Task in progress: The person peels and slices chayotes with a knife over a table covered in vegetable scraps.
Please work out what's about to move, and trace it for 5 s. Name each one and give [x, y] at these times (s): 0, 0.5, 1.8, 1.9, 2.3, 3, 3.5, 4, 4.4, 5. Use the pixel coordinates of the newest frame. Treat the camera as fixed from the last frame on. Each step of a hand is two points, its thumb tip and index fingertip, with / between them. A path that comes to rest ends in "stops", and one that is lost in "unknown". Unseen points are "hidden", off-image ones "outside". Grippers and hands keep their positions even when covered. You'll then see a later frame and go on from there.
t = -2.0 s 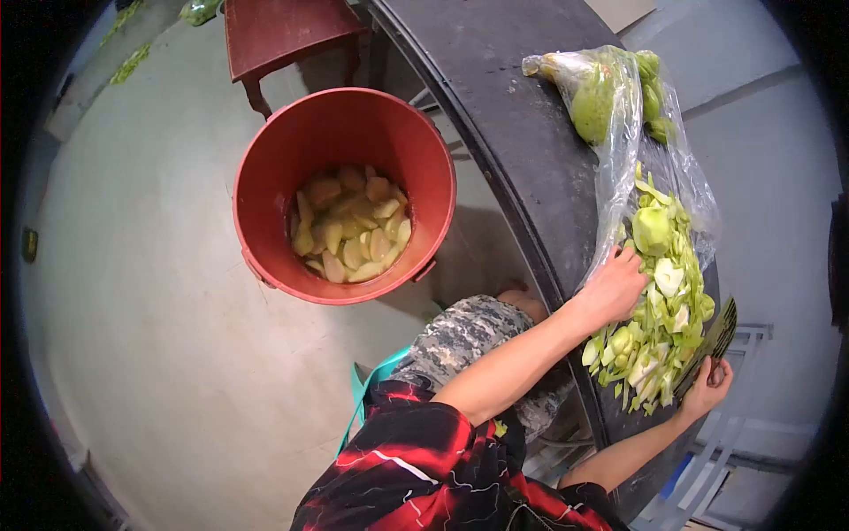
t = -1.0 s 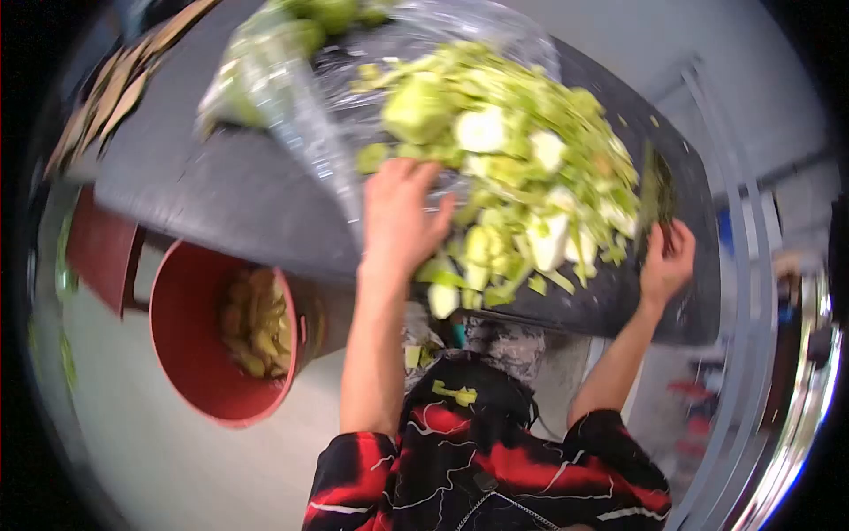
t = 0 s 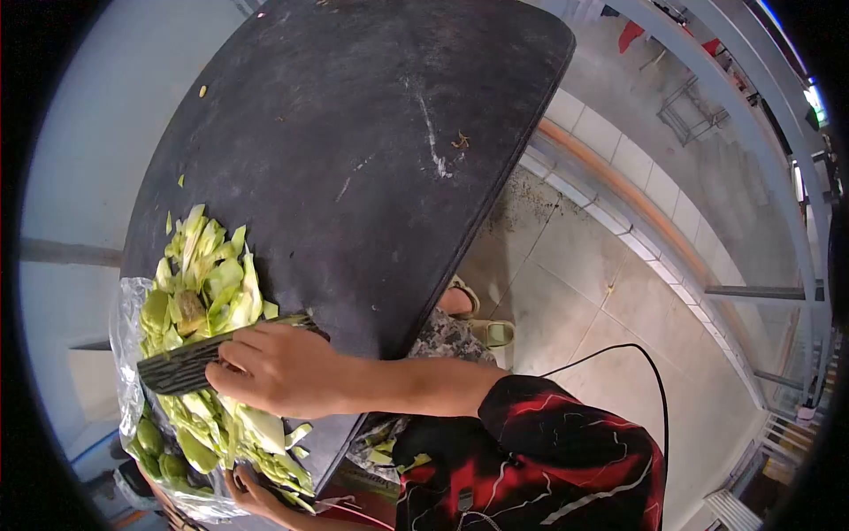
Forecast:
dark cleaver with wooden handle: [206, 362] [193, 369] [190, 381] [186, 381] [186, 386] [194, 396] stops
left hand: [234, 467]/[227, 464] [237, 469]/[231, 466] [235, 473]/[228, 469] [236, 473]/[228, 469] [237, 472]/[228, 469] [240, 476]/[229, 473] [241, 480]/[231, 478] stops
right hand: [241, 387]/[224, 372] [239, 392]/[222, 378] [231, 400]/[219, 387] [228, 401]/[217, 385] [229, 404]/[220, 392] stops

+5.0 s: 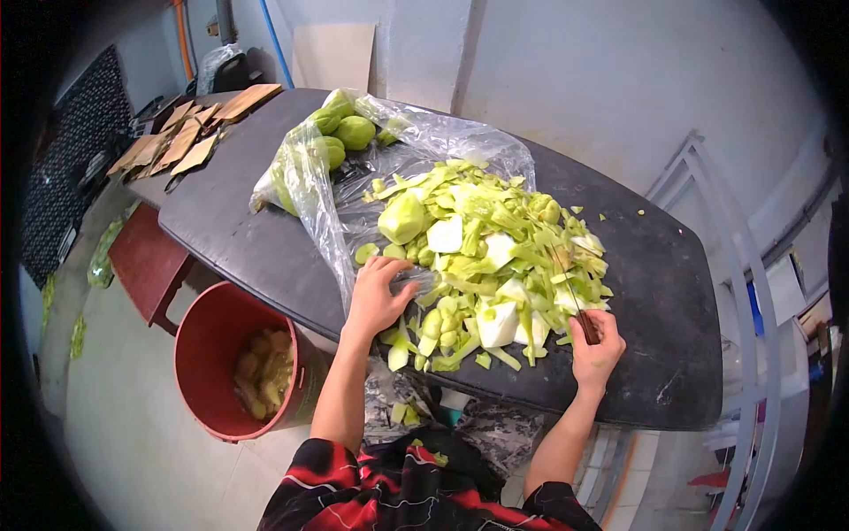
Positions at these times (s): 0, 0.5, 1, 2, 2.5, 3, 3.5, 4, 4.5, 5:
dark cleaver with wooden handle: [569, 287] [568, 287] [568, 285] [548, 227] [534, 225] [520, 194] [496, 206] [494, 204] [492, 204] [503, 209]
peeled chayote: [402, 218] [402, 218] [402, 218] [418, 211] [450, 195] [477, 183] [473, 196] [465, 202] [461, 202] [458, 198]
left hand: [414, 286]/[408, 267] [415, 286]/[410, 268] [414, 285]/[410, 267] [423, 220]/[415, 188] [442, 155]/[449, 159] [467, 153]/[485, 158] [449, 162]/[465, 162] [452, 170]/[467, 173] [447, 167]/[461, 168] [437, 168]/[455, 170]
right hand: [575, 319]/[589, 314] [575, 322]/[589, 315] [576, 324]/[590, 318] [555, 251]/[566, 244] [538, 253]/[548, 248] [525, 222]/[533, 213] [504, 234]/[512, 224] [504, 233]/[510, 222] [507, 236]/[512, 227] [507, 236]/[516, 227]

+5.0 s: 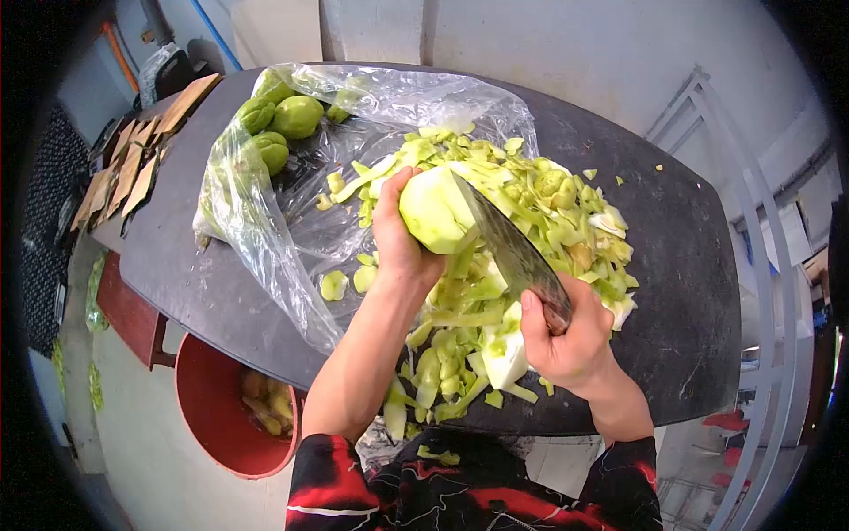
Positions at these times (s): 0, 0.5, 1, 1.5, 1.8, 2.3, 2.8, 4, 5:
dark cleaver with wooden handle: [512, 248] [523, 252] [491, 249] [487, 260] [477, 265] [475, 262] [555, 222] [549, 217] [463, 225]
peeled chayote: [438, 210] [443, 212] [446, 221] [446, 224] [447, 227] [454, 233] [484, 218] [508, 235] [511, 243]
left hand: [400, 170]/[428, 167] [402, 171]/[428, 170] [404, 176]/[432, 168] [407, 176]/[431, 171] [404, 178]/[424, 172] [417, 184]/[433, 177] [443, 196]/[466, 170] [513, 266]/[505, 192] [503, 251]/[503, 205]
right hand: [520, 292]/[534, 280] [531, 304]/[547, 289] [508, 302]/[522, 282] [503, 301]/[515, 289] [502, 314]/[514, 300] [499, 303]/[512, 302] [545, 270]/[552, 261] [521, 290]/[518, 263] [490, 303]/[493, 287]

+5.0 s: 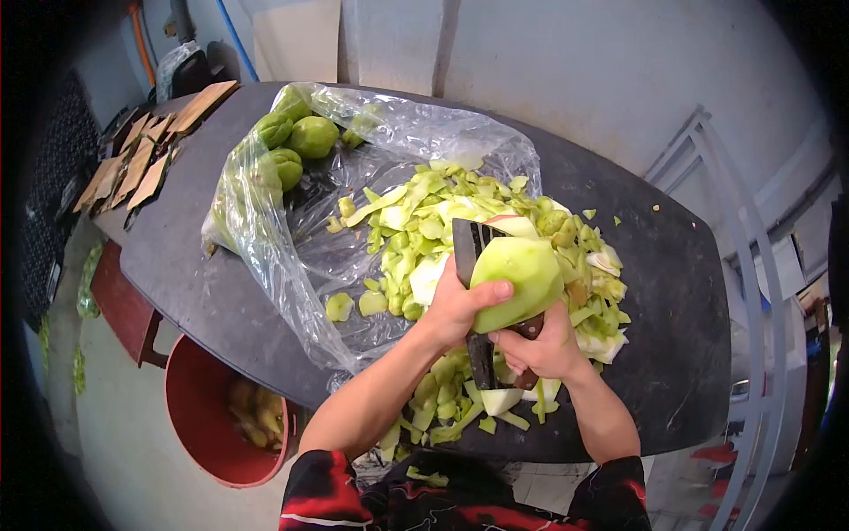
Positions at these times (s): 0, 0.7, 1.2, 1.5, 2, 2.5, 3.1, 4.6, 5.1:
dark cleaver with wooden handle: [472, 259] [520, 291] [515, 277] [503, 296] [537, 283] [509, 310] [522, 303] [529, 305] [533, 291]
peeled chayote: [515, 279] [419, 207] [418, 216] [432, 223] [443, 226] [435, 235] [468, 247] [475, 260] [490, 272]
peeled chayote half: hidden [516, 229] [391, 167] stops
left hand: [509, 285]/[509, 243] [351, 201]/[405, 176] [339, 205]/[398, 177] [379, 210]/[411, 191] [405, 201]/[453, 188] [398, 220]/[447, 187] [442, 255]/[457, 176] [455, 279]/[460, 193] [473, 288]/[476, 206]
right hand: [493, 333]/[496, 319] [532, 251]/[539, 250] [543, 286]/[540, 298] [523, 313]/[522, 321] [555, 298]/[553, 312] [528, 327]/[526, 336] [534, 320]/[536, 332] [537, 326]/[536, 336] [536, 315]/[533, 326]

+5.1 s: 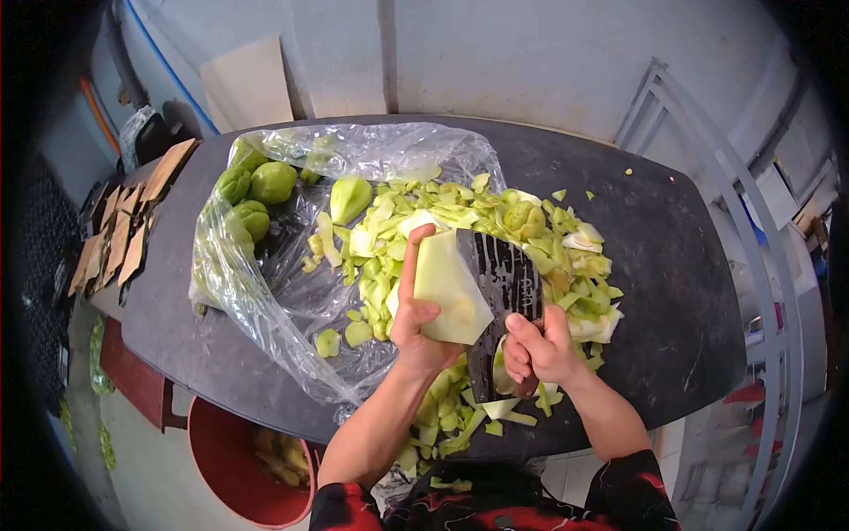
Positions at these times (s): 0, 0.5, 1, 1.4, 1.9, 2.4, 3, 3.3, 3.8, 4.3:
dark cleaver with wooden handle: [501, 295] [518, 266] [367, 333] [366, 308] [363, 289] [446, 241] [505, 215] [504, 210] [501, 211] [529, 193]
peeled chayote: [448, 288] [376, 265] [302, 273] [337, 270] [376, 265] [394, 259] [391, 258] [387, 259] [383, 258] [380, 257]
left hand: [431, 309]/[425, 224] [317, 260]/[341, 204] [258, 303]/[251, 244] [294, 294]/[282, 238] [336, 276]/[313, 223] [356, 252]/[351, 198] [342, 239]/[380, 203] [338, 239]/[374, 206] [333, 240]/[371, 210] [339, 240]/[367, 212]
right hand: [508, 318]/[510, 329] [530, 297]/[533, 303] [414, 384]/[411, 366] [411, 356]/[412, 345] [417, 337]/[419, 321] [476, 277]/[480, 261] [525, 241]/[537, 241] [525, 238]/[540, 238] [520, 239]/[539, 241] [551, 226]/[564, 228]

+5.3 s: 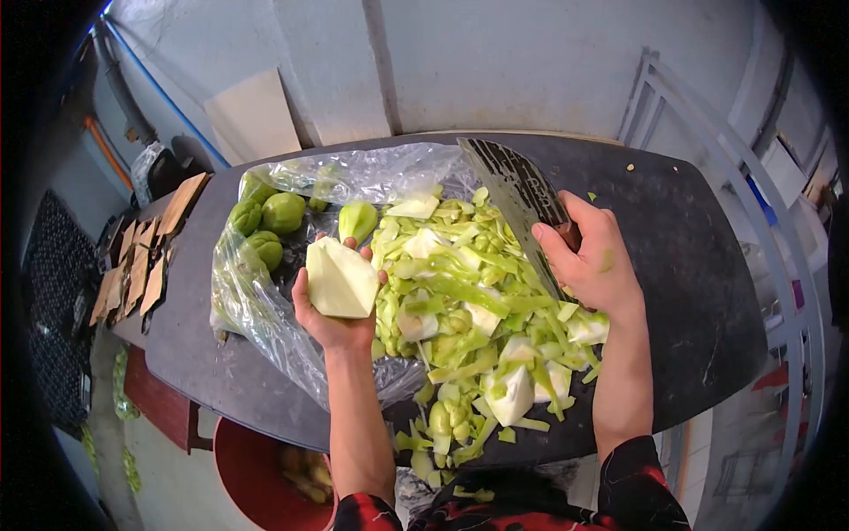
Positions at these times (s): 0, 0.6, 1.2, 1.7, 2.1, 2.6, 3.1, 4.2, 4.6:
dark cleaver with wooden handle: [517, 199] [536, 193] [547, 188] [546, 192] [564, 183] [560, 189] [552, 191] [495, 224] [455, 248]
peeled chayote: [341, 277] [343, 280] [225, 423] hidden hidden hidden hidden hidden hidden
peeled chayote half: [357, 222] [357, 222] [357, 222] [357, 222] [357, 222] [361, 214] hidden [377, 201] [383, 235]
left hand: [298, 272]/[321, 237] [305, 271]/[325, 238] [198, 429]/[193, 386] [328, 467]/[329, 462] [226, 451]/[212, 446] [366, 220]/[350, 198] [379, 233]/[353, 205] [339, 200]/[367, 184] [337, 217]/[381, 193]
right hand: [540, 230]/[552, 232] [557, 223]/[575, 229] [564, 216]/[569, 218] [563, 224]/[566, 227] [580, 216]/[583, 219] [581, 224]/[593, 230] [571, 220]/[587, 228] [522, 255]/[546, 254] [476, 263]/[484, 272]

